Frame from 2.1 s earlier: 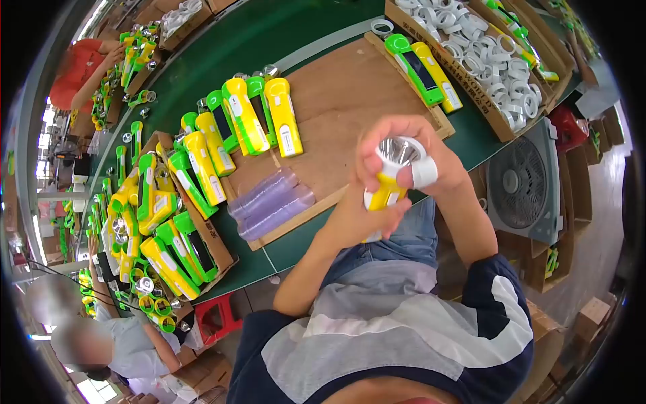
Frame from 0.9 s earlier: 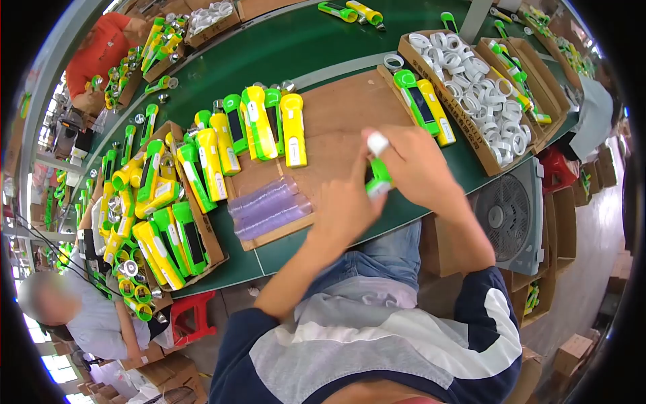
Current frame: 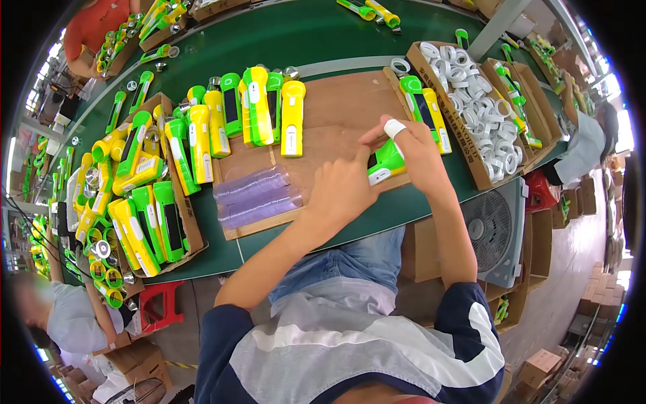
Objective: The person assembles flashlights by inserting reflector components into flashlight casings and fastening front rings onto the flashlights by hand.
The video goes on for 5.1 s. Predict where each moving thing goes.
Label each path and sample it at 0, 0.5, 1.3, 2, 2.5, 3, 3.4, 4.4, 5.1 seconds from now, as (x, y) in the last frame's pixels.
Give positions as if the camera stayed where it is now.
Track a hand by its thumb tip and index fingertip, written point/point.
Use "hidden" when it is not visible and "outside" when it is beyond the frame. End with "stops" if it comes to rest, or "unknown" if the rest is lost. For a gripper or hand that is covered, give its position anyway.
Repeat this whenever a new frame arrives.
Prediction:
yellow and green flashlight: (382, 165) (389, 164) (380, 158) (372, 184) (383, 203) (387, 142) (346, 54) hidden (351, 26)
yellow and green flashlight: (355, 8) (355, 8) (355, 8) (355, 8) (355, 8) (355, 8) (355, 8) (338, 2) (336, 158)
yellow and green flashlight: (384, 12) (384, 12) (384, 12) (384, 12) (384, 12) (384, 12) (384, 12) (355, 20) (420, 132)
white plastic front ring: hidden (408, 152) (407, 146) (387, 142) (400, 183) (405, 125) (368, 52) hidden (378, 23)
left hand: (378, 183)/(362, 157) (379, 182)/(372, 161) (370, 177)/(362, 148) (362, 196)/(386, 216) (387, 229)/(387, 189) (389, 164)/(378, 144) (350, 45)/(342, 35) (358, 37)/(347, 25) (341, 219)/(354, 121)
right hand: (386, 121)/(365, 139) (408, 117)/(375, 125) (420, 99)/(371, 107) (436, 125)/(363, 114) (410, 223)/(392, 182) (423, 139)/(409, 100) (416, 189)/(422, 174) (416, 183)/(419, 175) (411, 123)/(415, 106)

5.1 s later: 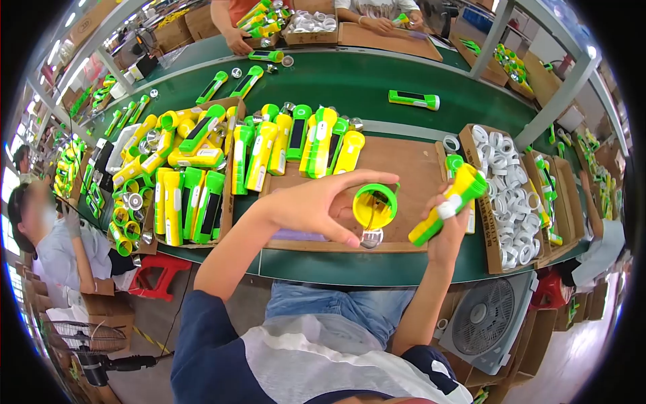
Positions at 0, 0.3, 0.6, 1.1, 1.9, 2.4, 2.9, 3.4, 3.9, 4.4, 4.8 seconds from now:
yellow and green flashlight: (374, 205) (366, 201) (359, 206) (351, 177) (332, 196) (309, 202) (283, 225) (296, 248) (329, 245) (314, 237) (324, 245)
yellow and green flashlight: (448, 206) (408, 199) (417, 186) (422, 185) (430, 182) stops
left hand: (363, 251)/(396, 182) (357, 232)/(381, 184) (347, 220)/(356, 184) (368, 194)/(352, 150) (351, 213)/(338, 165) (318, 205)/(319, 172) (284, 228)/(278, 200) (302, 255)/(288, 223) (350, 252)/(342, 218) (332, 236)/(332, 213) (336, 214)/(354, 206)
right hand: (441, 196)/(450, 183) (402, 190)/(413, 184) (411, 181)/(424, 175) (378, 171)/(363, 129) (355, 178)/(349, 166) (331, 221)/(319, 197) (339, 213)/(342, 198) (334, 234)/(337, 224) (348, 231)/(340, 222) (489, 172)/(491, 170) (492, 144)/(498, 131)

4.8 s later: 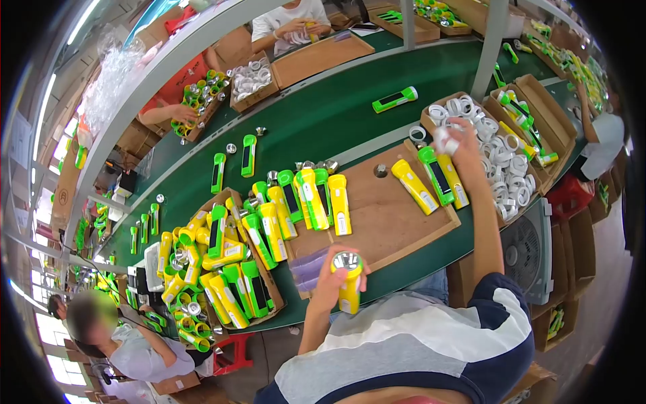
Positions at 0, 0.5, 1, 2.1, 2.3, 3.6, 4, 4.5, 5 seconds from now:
yellow and green flashlight: (348, 285) (397, 272) (403, 265) (391, 222) (398, 225) (398, 262) (396, 252) (400, 237) (409, 250)
white plastic front ring: (446, 139) (403, 240) hidden hidden hidden (413, 237) (405, 229) (407, 206) (422, 232)
left hand: (343, 271)/(355, 253) (389, 234)/(403, 246) (379, 226)/(402, 235) (402, 237)/(384, 218) (401, 244)/(385, 224) (404, 285)/(407, 272) (403, 264)/(394, 246) (404, 249)/(402, 250) (410, 270)/(404, 259)
right hand: (443, 141)/(444, 122) (396, 247)/(384, 227) (404, 249)/(391, 219) (387, 193)/(386, 206) (399, 180)/(380, 198) (411, 279)/(394, 251) (391, 246)/(382, 232) (401, 205)/(385, 194) (430, 223)/(400, 224)

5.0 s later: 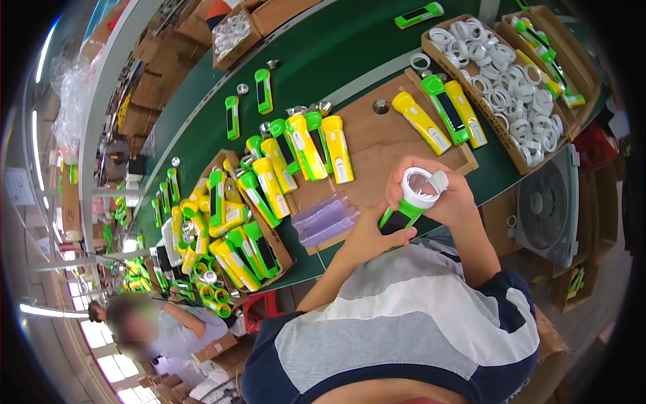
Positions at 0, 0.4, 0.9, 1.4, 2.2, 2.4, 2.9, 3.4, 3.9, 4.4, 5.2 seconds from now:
yellow and green flashlight: (406, 210) (426, 215) (347, 77) (318, 64) stops
yellow and green flashlight: (263, 91) (263, 91) (263, 91) (257, 84) (320, 256) (324, 247) (333, 238) (341, 239) (339, 233) (300, 242) (365, 229)
white plastic front ring: (421, 187) (450, 191) (353, 52) (302, 50) (302, 50) (302, 50) (302, 50) (302, 50) hidden hidden hidden
left hand: (414, 228)/(409, 214) (432, 233)/(431, 222) (368, 92)/(345, 95) (271, 90)/(264, 84) (361, 238)/(360, 206) (366, 237)/(361, 206) (363, 219)/(366, 196) (369, 218)/(375, 203) (362, 227)/(367, 210) (315, 240)/(302, 224) (377, 238)/(368, 209)
right hand: (431, 175)/(393, 177) (452, 203)/(439, 181) (466, 136)/(458, 113) (508, 185)/(497, 177) (341, 183)/(328, 175) (355, 185)/(350, 182) (372, 230)/(361, 215) (378, 235)/(370, 219) (375, 237)/(369, 224) (356, 226)/(352, 213) (381, 210)/(375, 204)

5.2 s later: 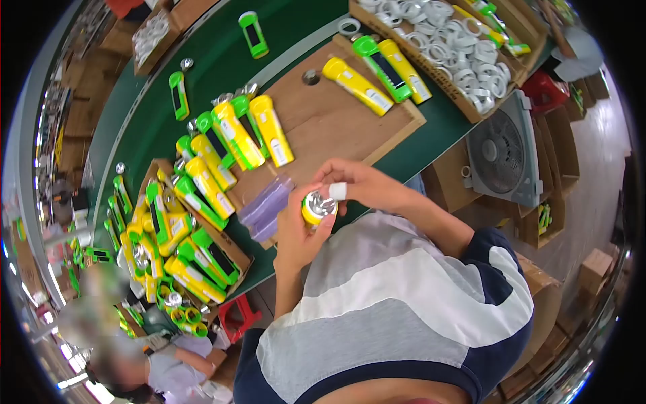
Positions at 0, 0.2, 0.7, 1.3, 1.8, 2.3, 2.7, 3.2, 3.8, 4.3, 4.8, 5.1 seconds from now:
yellow and green flashlight: (318, 209) (326, 216) (330, 216) (350, 206) (358, 189) (365, 223) (355, 153) (347, 160) (334, 159) (331, 173) (339, 167) (371, 191)
white plastic front ring: hidden hidden (440, 37) (349, 177) (367, 142) (368, 133) (370, 125) hidden hidden (335, 124) (344, 139) (385, 144)
left hand: (332, 216)/(315, 186) (334, 224)/(330, 188) (312, 214)/(337, 178) (347, 187)/(360, 167) (357, 182)/(362, 163) (381, 232)/(388, 218) (362, 180)/(341, 165) (367, 181)/(348, 164) (356, 175)/(338, 162) (307, 179)/(354, 181) (359, 195)/(353, 190) (372, 214)/(377, 217)
right hand: (330, 184)/(322, 179) (436, 70)/(434, 55) (430, 46)/(434, 29) (357, 191)/(337, 168) (359, 176)/(346, 143) (397, 209)/(343, 209) (346, 91)/(314, 125) (322, 146)/(317, 151) (307, 118)/(324, 143) (338, 109)/(303, 129) (350, 135)/(319, 148) (416, 155)/(380, 142)

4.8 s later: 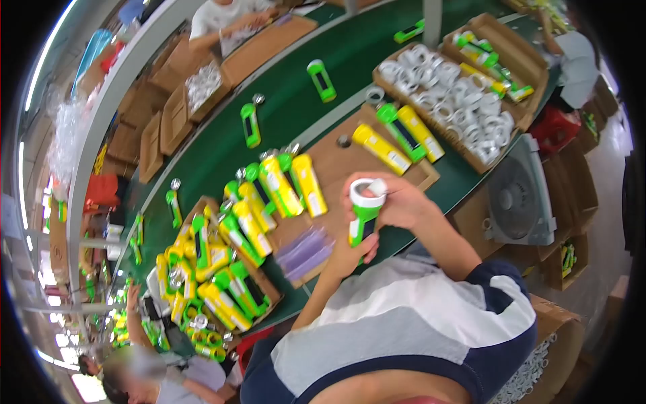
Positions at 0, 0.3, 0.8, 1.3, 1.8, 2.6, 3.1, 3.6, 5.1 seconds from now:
yellow and green flashlight: (362, 214) (384, 229) (399, 233) (329, 158) (320, 89) (320, 89) (320, 89) (320, 81) (178, 336)
yellow and green flashlight: (250, 125) (250, 125) (250, 125) (250, 125) (253, 116) (361, 245) (346, 244) (316, 277) (351, 194)
white plastic front ring: (366, 192) (395, 193) (402, 198) (319, 128) (311, 74) (311, 74) (311, 74) (311, 73) (167, 328)
left hand: (377, 237)/(373, 234) (384, 246)/(389, 252) (408, 248)/(405, 255) (348, 165)/(340, 164) (271, 123)/(264, 121) (374, 246)/(367, 224) (362, 242)/(348, 224) (317, 275)/(311, 264) (181, 331)/(175, 335)
right hand: (367, 186)/(346, 195) (409, 195)/(385, 188) (407, 202)/(394, 196) (414, 184)/(415, 163) (406, 197)/(404, 178) (373, 196)/(361, 191) (353, 241)/(353, 239) (319, 97)/(320, 76) (402, 188)/(394, 171)

